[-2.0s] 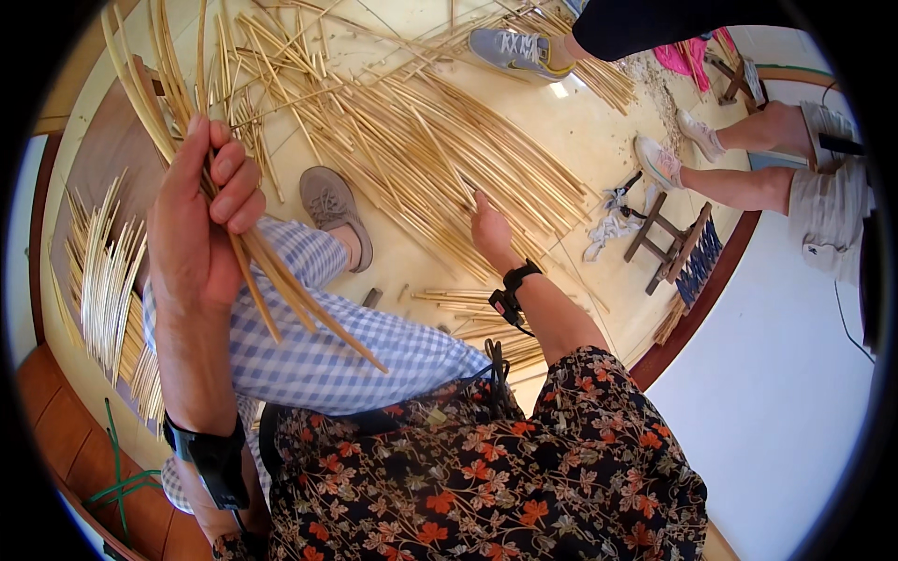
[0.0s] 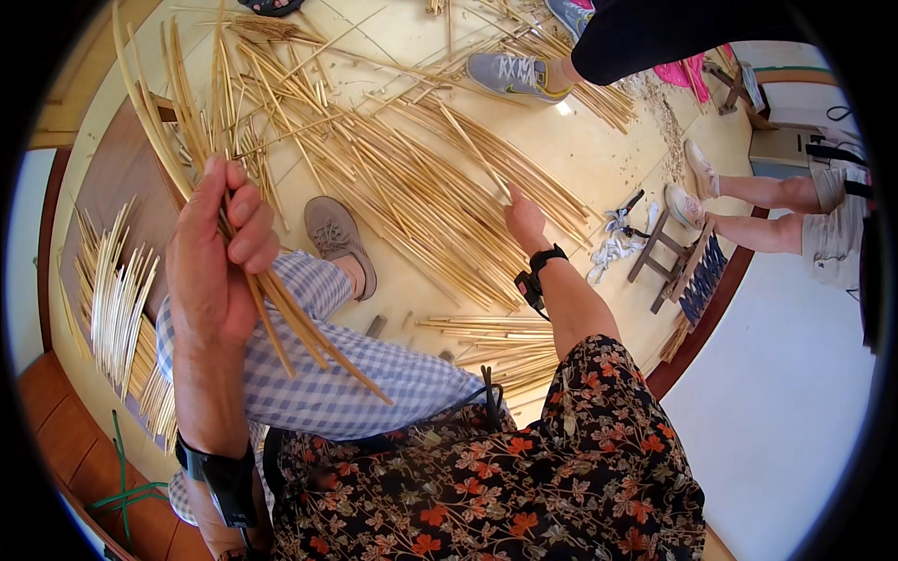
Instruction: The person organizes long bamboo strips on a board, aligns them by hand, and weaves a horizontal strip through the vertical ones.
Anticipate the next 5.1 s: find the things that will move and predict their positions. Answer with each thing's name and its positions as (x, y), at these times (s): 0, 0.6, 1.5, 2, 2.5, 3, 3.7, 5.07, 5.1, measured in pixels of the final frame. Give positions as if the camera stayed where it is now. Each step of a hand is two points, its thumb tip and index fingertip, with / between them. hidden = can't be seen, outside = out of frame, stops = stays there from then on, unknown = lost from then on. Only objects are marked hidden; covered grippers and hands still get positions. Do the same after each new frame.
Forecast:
bundle of bamboo strips: (224, 203) (231, 198) (231, 204) (225, 203) (232, 198) (240, 193) (221, 218) (141, 443) (140, 448)
small bunch of long bamboo strips: hidden hidden hidden (515, 154) (518, 156) (512, 150) (500, 125) (134, 337) (136, 337)
right hand: (509, 205)/(510, 186) (515, 211)/(509, 190) (500, 225)/(503, 217) (517, 188)/(514, 177) (523, 175)/(520, 168) (529, 171)/(526, 169) (497, 164)/(498, 161) (232, 426)/(234, 416) (235, 426)/(237, 417)

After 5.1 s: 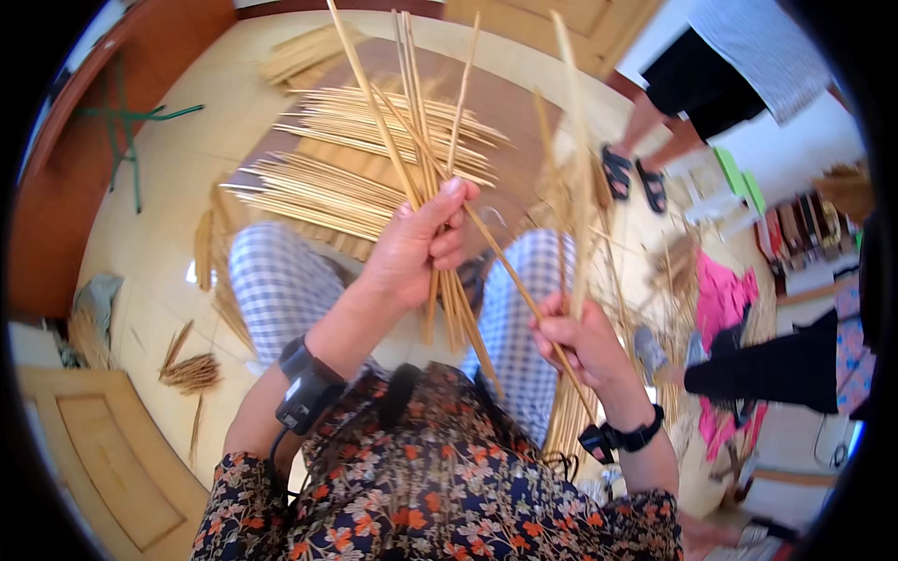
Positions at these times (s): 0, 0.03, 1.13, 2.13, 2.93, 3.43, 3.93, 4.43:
bundle of bamboo strips: (432, 196) (418, 191) (209, 349) (224, 335) (224, 335) (224, 335) (224, 335) hidden
small bunch of long bamboo strips: (578, 224) (577, 226) (542, 196) (544, 205) (545, 204) (539, 199) (552, 218) (598, 240)
single bamboo strip: hidden hidden hidden hidden hidden (256, 345) (234, 243) (288, 214)
left hand: (458, 188)/(471, 200) (441, 180)/(455, 191) (216, 337)/(223, 344) (264, 366)/(264, 368) (282, 370)/(283, 379) (284, 385)/(291, 391) (263, 346)/(276, 346) (281, 280)/(302, 282)
right hand: (541, 323)/(535, 321) (539, 325)/(531, 323) (545, 244)/(537, 249) (551, 268)/(547, 273) (558, 270)/(551, 278) (556, 278)/(545, 284) (564, 294)/(550, 301) (588, 345)/(565, 353)

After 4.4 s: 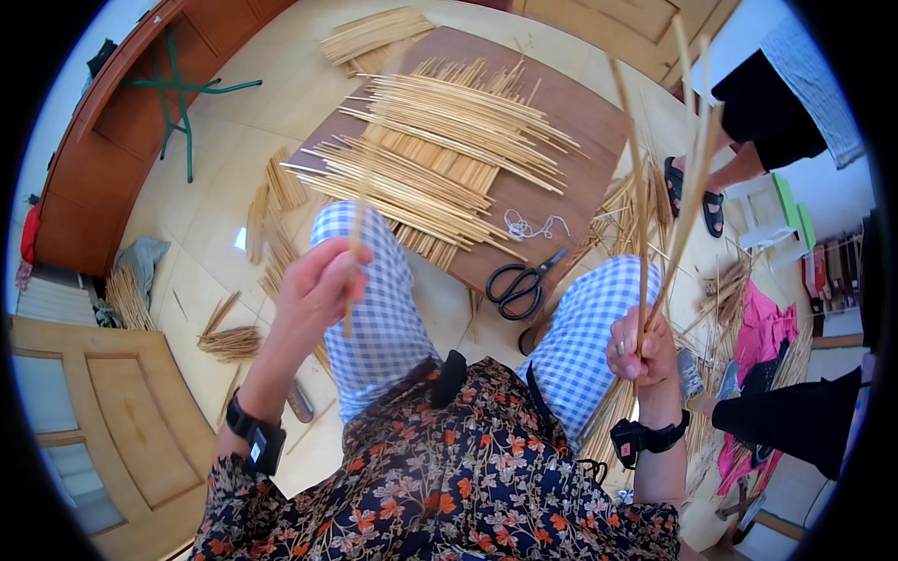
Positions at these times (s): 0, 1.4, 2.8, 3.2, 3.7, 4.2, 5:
small bunch of long bamboo strips: (662, 238) (446, 122) (417, 125) (410, 116) (399, 94) (387, 84) (398, 99)
left hand: (350, 251)/(370, 258) (413, 60)/(438, 71) (383, 83)/(403, 84) (444, 106)/(467, 114) (461, 120)/(487, 129) (438, 98)/(459, 102) (450, 102)/(471, 113)
right hand: (651, 342)/(628, 350) (487, 185)/(476, 195) (580, 108)/(530, 129) (527, 121)/(502, 140) (493, 159)/(487, 175) (513, 161)/(506, 181) (531, 165)/(523, 176)

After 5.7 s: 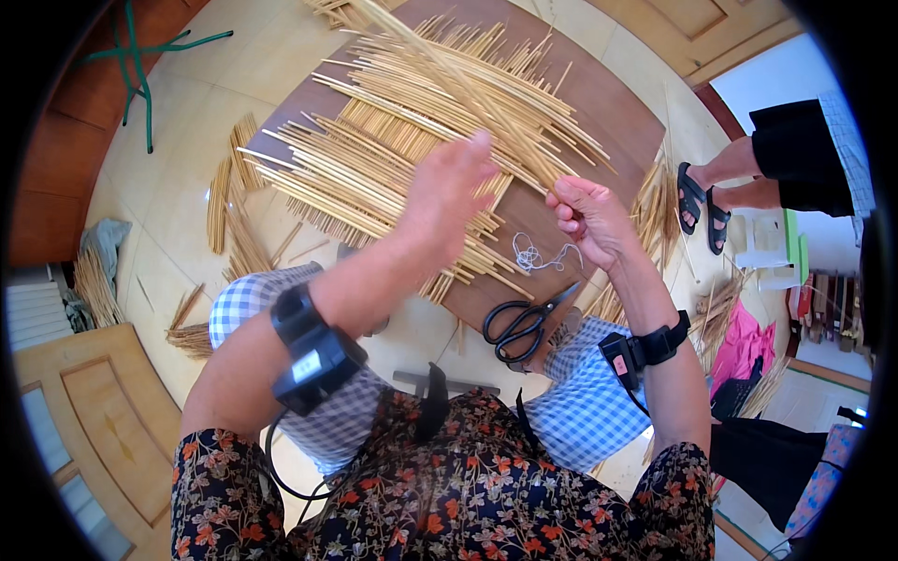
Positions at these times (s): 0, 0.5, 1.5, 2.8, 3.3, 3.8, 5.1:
small bunch of long bamboo strips: (463, 91) (417, 140) (413, 132) (415, 127) (422, 128) (420, 131) (430, 126)
left hand: (479, 140)/(487, 145) (589, 260)/(584, 255) (604, 307)/(606, 313) (627, 299)/(623, 310) (637, 292)/(636, 303) stops
right hand: (559, 182)/(551, 186) (522, 201)/(519, 201) (515, 205)/(524, 174) (463, 181)/(462, 151) (474, 164)/(474, 162) (468, 171)/(475, 166) (480, 173)/(486, 173)

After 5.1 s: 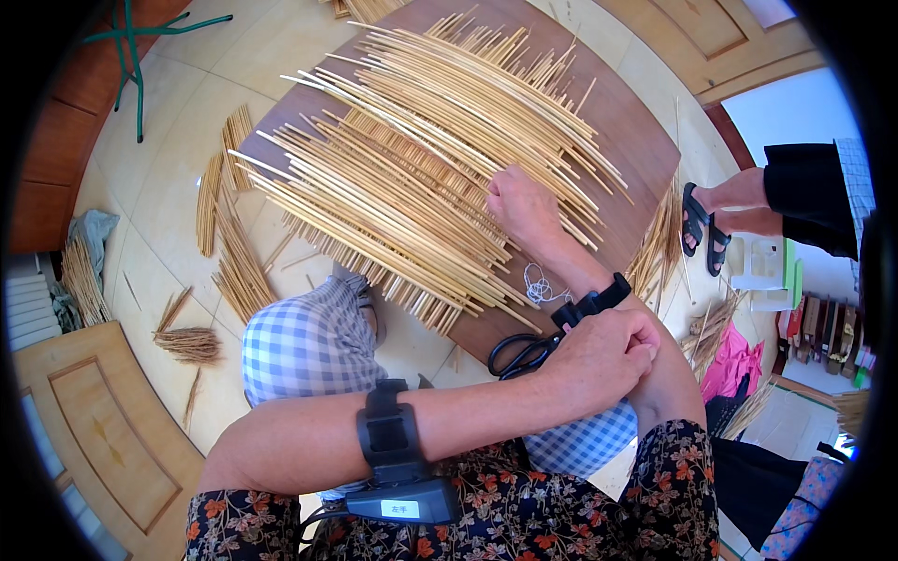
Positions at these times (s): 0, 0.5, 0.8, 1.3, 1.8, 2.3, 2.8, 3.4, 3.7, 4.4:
small bunch of long bamboo strips: (442, 140) (438, 142) (436, 140) (432, 140) (426, 137) stops
left hand: (646, 351)/(640, 356) (645, 351)/(640, 354) (646, 353)/(642, 353) (643, 351)/(637, 352) (643, 347)/(640, 351) (643, 352)/(641, 357) (643, 339)/(644, 343) (646, 331)/(643, 335) (643, 332)/(638, 337) (650, 338)/(644, 340)
right hand: (493, 196)/(499, 196) (488, 196)/(491, 185) (488, 191)/(492, 184) (487, 183)/(492, 169) (459, 192)/(471, 145) (459, 165)/(478, 118) (482, 117)/(506, 78) (456, 184)/(471, 126) (461, 189)/(465, 140) (466, 187)/(466, 139)

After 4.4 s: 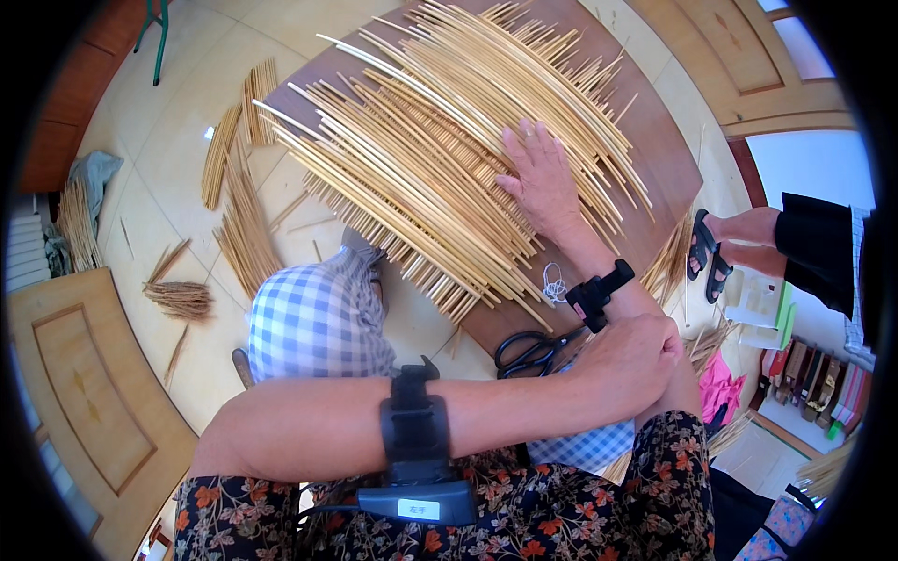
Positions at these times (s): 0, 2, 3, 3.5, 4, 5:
small bunch of long bamboo strips: (463, 118) (465, 134) (469, 134) (467, 132) (472, 134) (479, 129)
left hand: (666, 354)/(659, 355) (629, 373)/(622, 370) (626, 375)/(619, 372) stops
right hand: (500, 177)/(508, 129) (557, 239)/(566, 238) (573, 248)/(578, 245) (577, 246)/(582, 245) (585, 244)/(591, 245) (582, 247)/(591, 248)

